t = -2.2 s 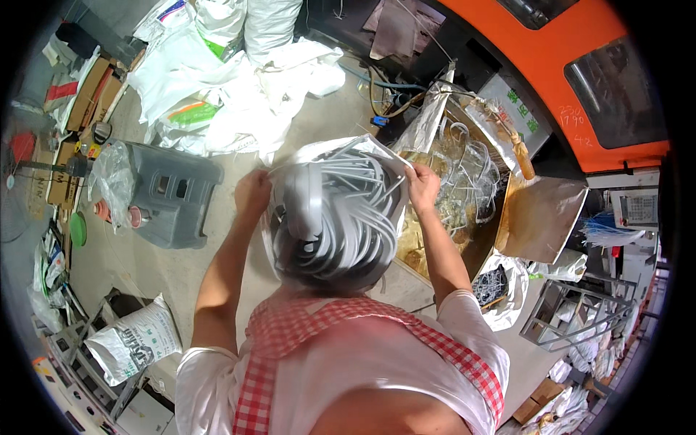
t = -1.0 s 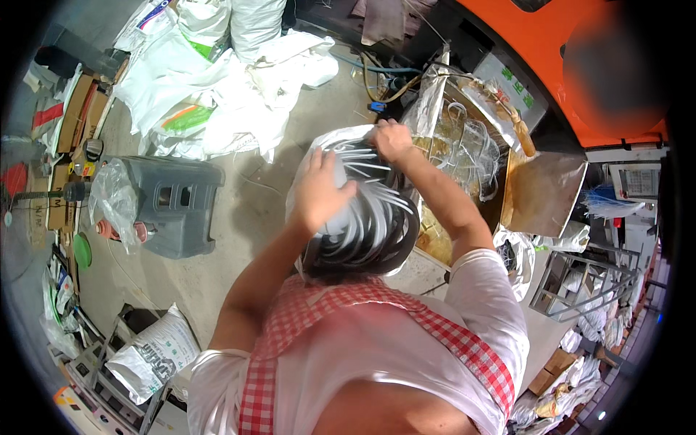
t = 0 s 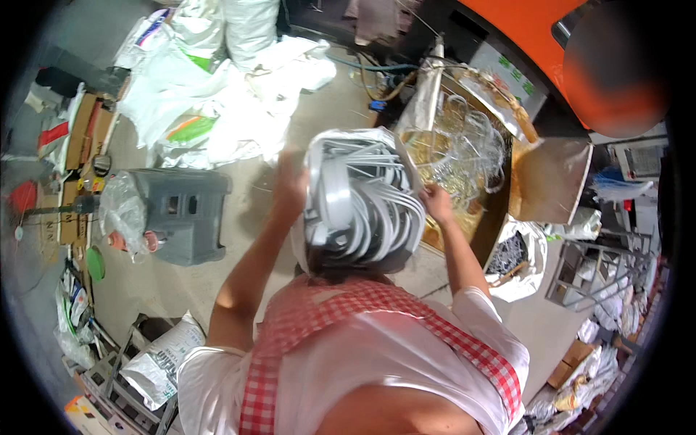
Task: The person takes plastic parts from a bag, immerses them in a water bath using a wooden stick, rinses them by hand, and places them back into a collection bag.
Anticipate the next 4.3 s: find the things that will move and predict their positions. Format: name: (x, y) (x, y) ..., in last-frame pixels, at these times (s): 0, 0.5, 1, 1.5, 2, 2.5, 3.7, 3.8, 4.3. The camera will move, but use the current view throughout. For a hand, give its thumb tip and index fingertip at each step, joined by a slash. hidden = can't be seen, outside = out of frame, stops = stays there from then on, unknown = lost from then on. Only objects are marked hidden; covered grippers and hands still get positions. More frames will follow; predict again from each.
white sack of grey plastic handles: (359, 203) (354, 203) (339, 203) (330, 208) (319, 207) (312, 205) (312, 207) (310, 208) (318, 205)
left hand: (315, 175)/(299, 159) (295, 185)/(297, 187) (275, 185)/(281, 188) (261, 188)/(264, 196) (252, 186)/(256, 191) (260, 191)/(256, 197) (263, 199)/(258, 200) (259, 199)/(254, 201) (248, 211)/(247, 207)
right hand: (421, 192)/(427, 188) (426, 188)/(407, 194) (407, 187)/(395, 193) (411, 190)/(391, 195) (398, 186)/(381, 195) (361, 189)/(378, 174) (331, 200)/(351, 172) (330, 201)/(348, 173) (382, 218)/(391, 211)

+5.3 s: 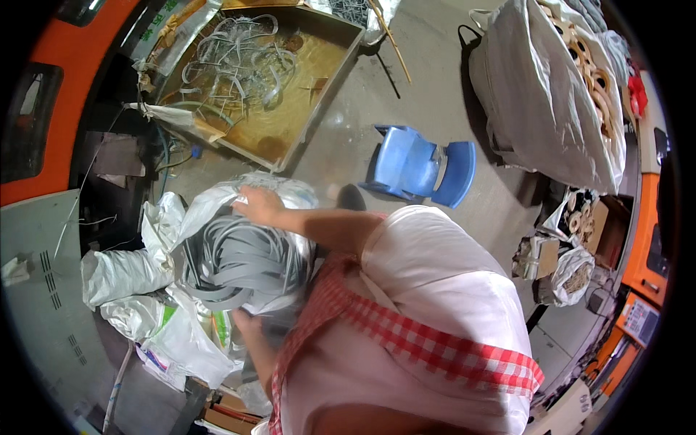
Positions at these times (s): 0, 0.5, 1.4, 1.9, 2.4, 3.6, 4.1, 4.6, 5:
white sack of grey plastic handles: (244, 250) (278, 272) (348, 290) (357, 293) (357, 282) (346, 278) (347, 276) (354, 272) (355, 274)
left hand: (233, 295)/(242, 285) (275, 306)/(279, 298) (318, 331)/(316, 321) (317, 340)/(317, 319) (313, 324)/(314, 317) (310, 320)/(311, 313) (311, 318)/(311, 312) (316, 316)/(316, 310) (324, 321)/(327, 318)
right hand: (239, 204)/(246, 193) (285, 243)/(290, 228) (366, 252)/(368, 246) (385, 254)/(388, 243) (385, 256)/(383, 242) (380, 254)/(378, 238) (386, 252)/(384, 236) stops

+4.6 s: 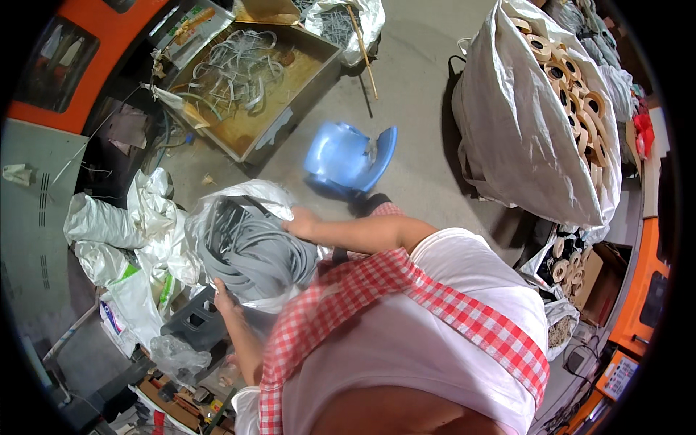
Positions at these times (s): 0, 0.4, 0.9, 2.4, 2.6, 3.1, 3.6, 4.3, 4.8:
white sack of grey plastic handles: (256, 246) (256, 248) (306, 264) (427, 209) (447, 195) (457, 176) (463, 102) (466, 72) (448, 51)
left hand: (216, 278)/(223, 278) (220, 283)/(228, 286) (297, 324)/(296, 322) (477, 235)/(473, 232) (491, 211)/(489, 211) (497, 195)/(487, 194) (506, 109)/(496, 114) (499, 84)/(494, 89) (485, 59)/(484, 61)
right hand: (284, 224)/(292, 215) (283, 229)/(291, 218) (343, 239)/(341, 233) (409, 182)/(413, 176) (441, 172)/(436, 165) (434, 155)/(422, 152) (443, 72)/(429, 76) (441, 51)/(427, 58) (427, 27)/(415, 32)

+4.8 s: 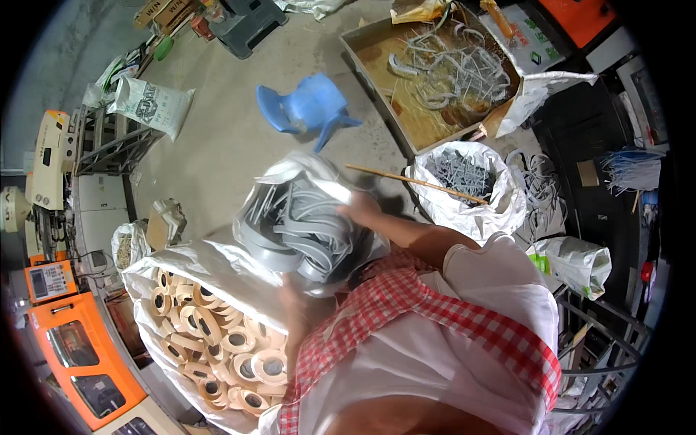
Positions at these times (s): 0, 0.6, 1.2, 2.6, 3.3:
white sack of grey plastic handles: (304, 223) (335, 250) (346, 260) (464, 344) (533, 371)
left hand: (286, 273)/(290, 276) (303, 298)/(310, 293) (318, 304)/(312, 292) (425, 369)/(421, 364) (505, 386)/(506, 382)
right hand: (339, 211)/(347, 198) (359, 244)/(358, 229) (366, 260)/(374, 240) (499, 336)/(493, 331) (539, 377)/(533, 373)

